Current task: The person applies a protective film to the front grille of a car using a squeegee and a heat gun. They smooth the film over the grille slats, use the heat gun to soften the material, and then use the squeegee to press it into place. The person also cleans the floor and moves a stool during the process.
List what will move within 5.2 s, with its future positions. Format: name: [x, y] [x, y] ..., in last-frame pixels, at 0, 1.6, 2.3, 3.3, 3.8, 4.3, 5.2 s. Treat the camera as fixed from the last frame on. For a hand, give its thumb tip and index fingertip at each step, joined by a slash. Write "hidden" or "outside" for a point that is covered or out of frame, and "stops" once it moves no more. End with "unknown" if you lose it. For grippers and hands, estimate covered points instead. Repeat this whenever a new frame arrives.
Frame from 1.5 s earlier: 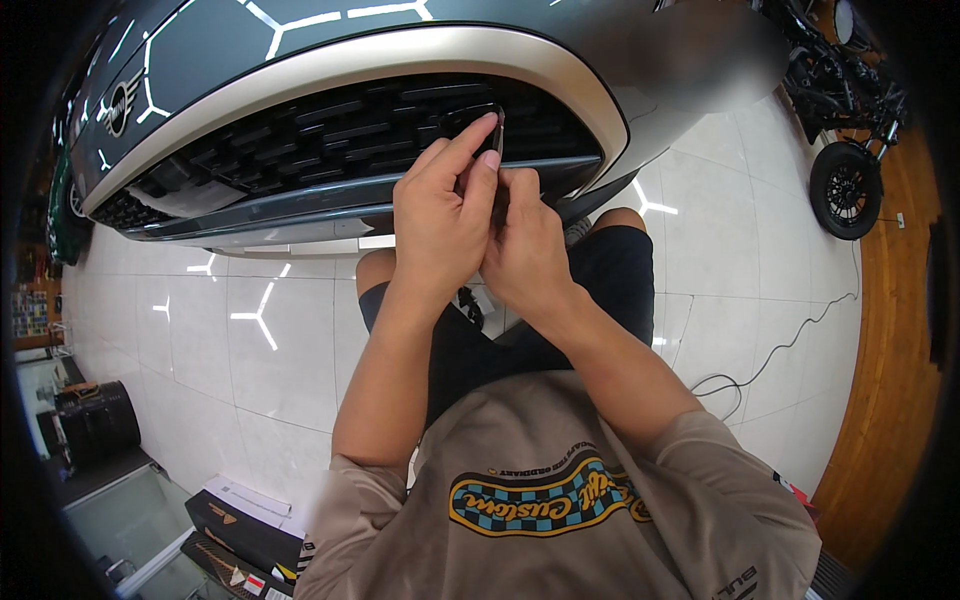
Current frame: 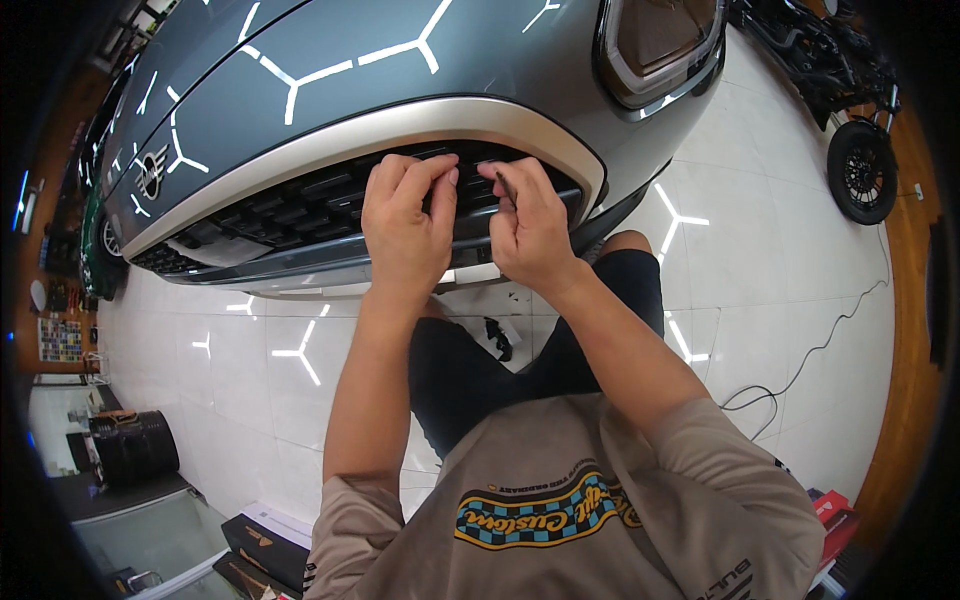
teal Makita heat gun: hidden [656, 331] [656, 331] [634, 317] [759, 270] [678, 343] [669, 257]
slim silver utility knife: [502, 184] [607, 369] [614, 378] stops
left hand: [449, 174]/[448, 160] [432, 187]/[428, 167] [346, 183]/[333, 168] [389, 258]/[394, 244] [379, 225]/[377, 200] [396, 248]/[392, 228] [438, 234]/[441, 200]
right hand: [498, 192]/[486, 164] [644, 377]/[630, 365] [651, 364]/[647, 364] [613, 364]/[619, 356] [737, 306]/[738, 291] [688, 367]/[701, 322] [669, 321]/[644, 281]

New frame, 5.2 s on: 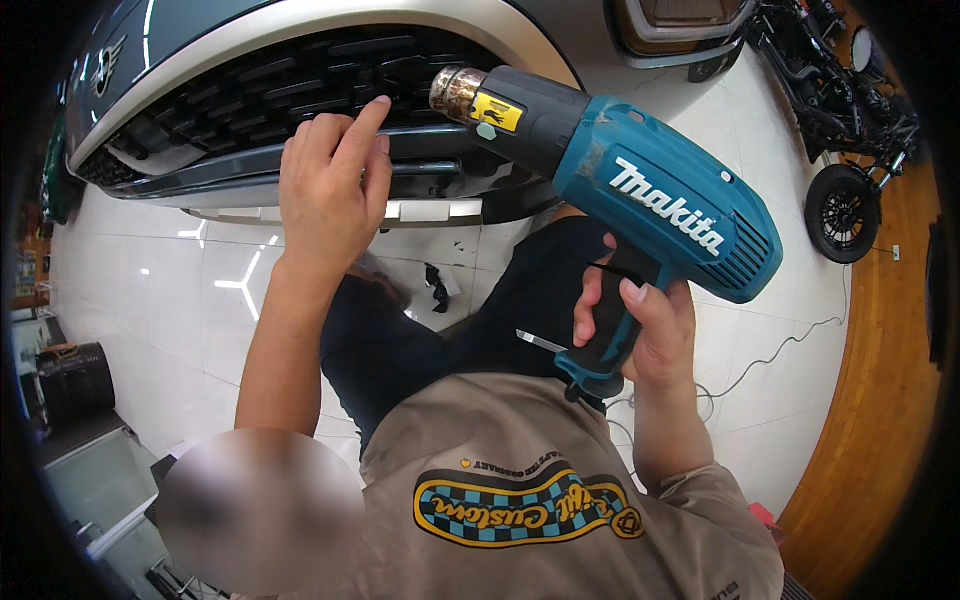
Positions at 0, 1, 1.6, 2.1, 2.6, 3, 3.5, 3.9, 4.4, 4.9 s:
teal Makita heat gun: [645, 195] [651, 201] [650, 208] [671, 208] [641, 172] [704, 207] [760, 220] [740, 195] [623, 149] [715, 222]
left hand: [377, 143]/[387, 103] [349, 179]/[338, 150] [395, 81]/[364, 76] [328, 138]/[292, 119] [345, 121]/[338, 103] [428, 74]/[422, 60] [321, 114]/[297, 89] [415, 98]/[424, 33] [285, 183]/[267, 161] [408, 116]/[398, 68]
right hand: [629, 280]/[604, 233] [637, 282]/[611, 235] [659, 290]/[635, 244] [684, 297]/[665, 243] [650, 271]/[633, 220] [698, 307]/[684, 261] [703, 331]/[685, 285] [690, 311]/[671, 276] [623, 284]/[626, 238] [706, 323]/[699, 291]

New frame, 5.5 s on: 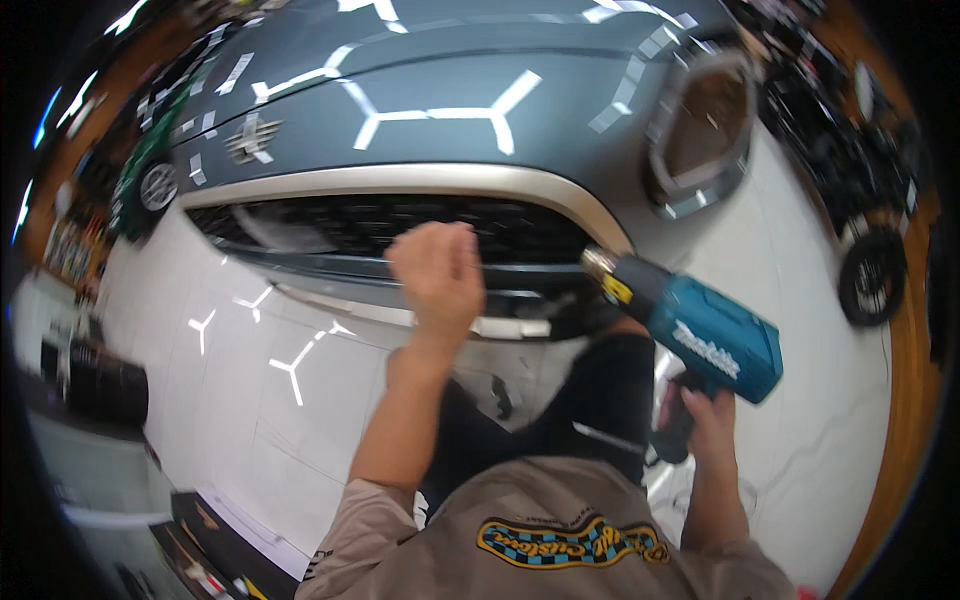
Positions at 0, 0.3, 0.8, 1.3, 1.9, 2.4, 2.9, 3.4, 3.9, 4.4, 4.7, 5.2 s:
teal Makita heat gun: [698, 330] [712, 358] [707, 369] [678, 311] [691, 321] [766, 371] [679, 322] [686, 325] [722, 353] [754, 383] [716, 415] [676, 441]
left hand: [470, 236]/[465, 229] [514, 234]/[506, 219] [497, 232]/[491, 215] [403, 268]/[362, 246] [510, 252]/[494, 213] [519, 219]/[511, 177] [417, 274]/[409, 254] [490, 277]/[482, 250] [478, 269]/[492, 230] [506, 238]/[439, 205] [445, 254]/[402, 228] [403, 325]/[408, 313]
right hand: [685, 390]/[679, 373] [691, 411]/[691, 393] [687, 426]/[687, 394] [660, 375]/[653, 350] [676, 385]/[670, 363] [747, 409]/[743, 391] [668, 385]/[658, 364] [677, 380]/[666, 355] [710, 404]/[698, 375] [742, 414]/[737, 407] [705, 430]/[703, 436] [674, 454]/[669, 458]

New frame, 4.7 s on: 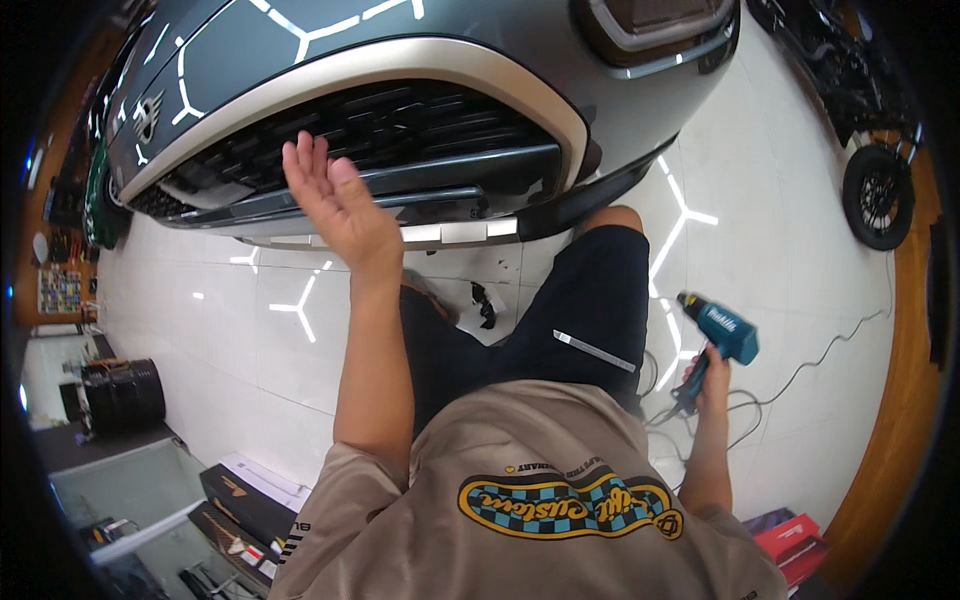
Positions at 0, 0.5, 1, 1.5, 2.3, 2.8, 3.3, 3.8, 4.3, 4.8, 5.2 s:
teal Makita heat gun: [720, 327] [674, 355] [682, 351] [671, 335] [635, 318] [636, 321] [636, 328] [636, 336] stops
slim silver utility knife: [594, 351] [594, 351] [594, 351] [594, 351] [594, 351] [594, 351] [576, 341] [479, 326] [434, 391] [310, 479] [251, 516]
left hand: [340, 164]/[291, 148] [329, 256]/[335, 241] [457, 177]/[396, 136] [403, 178]/[361, 143] [384, 168]/[363, 164] [395, 162]/[374, 162] [424, 206]/[391, 177] [347, 311]/[348, 288] [207, 360]/[210, 347] [182, 394]/[188, 381] [241, 531]/[250, 525]
right hand: [709, 343]/[707, 350] [675, 367]/[670, 372] [688, 374]/[684, 377] [675, 355]/[670, 360] [617, 342]/[622, 341] [622, 344]/[624, 339] [589, 355]/[591, 330] [502, 347]/[502, 332] [432, 415]/[444, 414] [262, 401]/[271, 392] [248, 519]/[256, 512]

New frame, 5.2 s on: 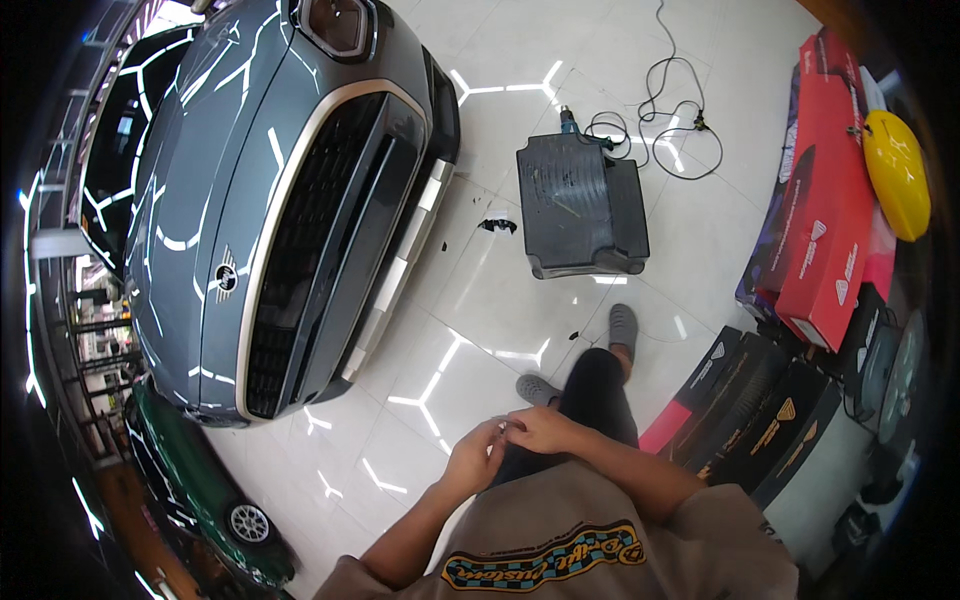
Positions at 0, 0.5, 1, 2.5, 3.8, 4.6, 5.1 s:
slim silver utility knife: [506, 426] [634, 343] [478, 215] [367, 154] [473, 357] [429, 444] [460, 390]
left hand: [506, 437]/[507, 424] [606, 355]/[608, 358] [467, 316]/[468, 316] [374, 289]/[377, 289] [457, 390]/[466, 387] [415, 438]/[425, 436] [378, 420]/[383, 419]
right hand: [507, 432]/[510, 429] [624, 357]/[621, 362] [474, 212]/[476, 222] [368, 155]/[360, 141] [472, 387]/[466, 375] [424, 462]/[425, 455] [448, 403]/[445, 394]

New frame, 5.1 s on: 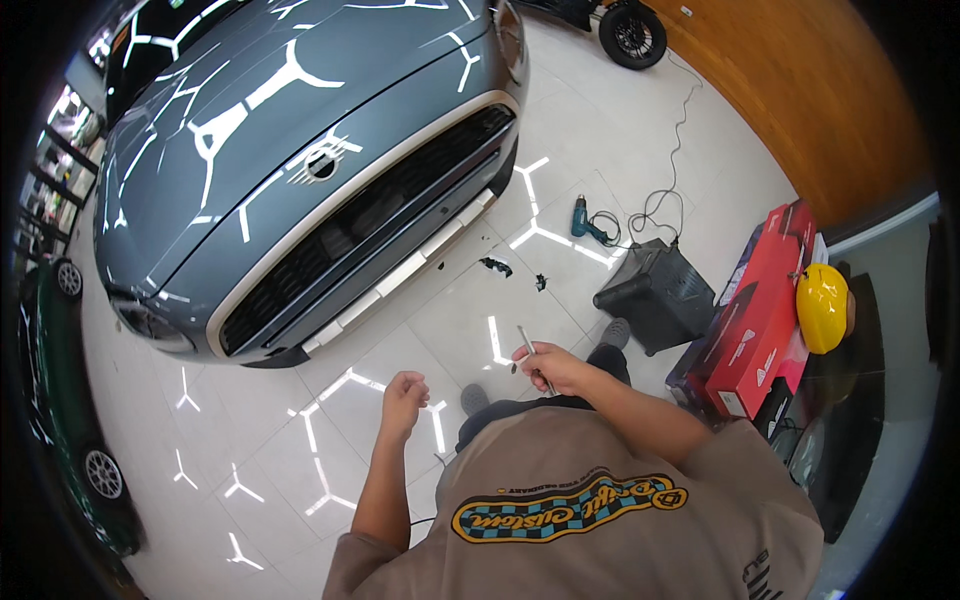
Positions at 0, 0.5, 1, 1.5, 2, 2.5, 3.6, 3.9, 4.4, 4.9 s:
slim silver utility knife: [534, 357] [666, 327] [679, 288] [667, 196] [655, 122] [623, 115] [625, 96] [625, 100] [635, 154] [597, 176]
left hand: [422, 378]/[423, 380] [496, 198]/[480, 181] [479, 166]/[451, 158] [461, 156]/[457, 164] [517, 204]/[514, 206] [540, 182]/[538, 183] [495, 145]/[474, 158] [501, 128]/[482, 144] [614, 204]/[602, 207] [599, 242]/[599, 248]
right hand: [523, 366]/[516, 360] [660, 329]/[654, 326] [676, 294]/[670, 293] [667, 203]/[661, 203] [659, 127]/[654, 130] [631, 119]/[626, 122] [635, 97]/[630, 100] [635, 99]/[629, 104] [634, 156]/[635, 152] [607, 177]/[601, 177]

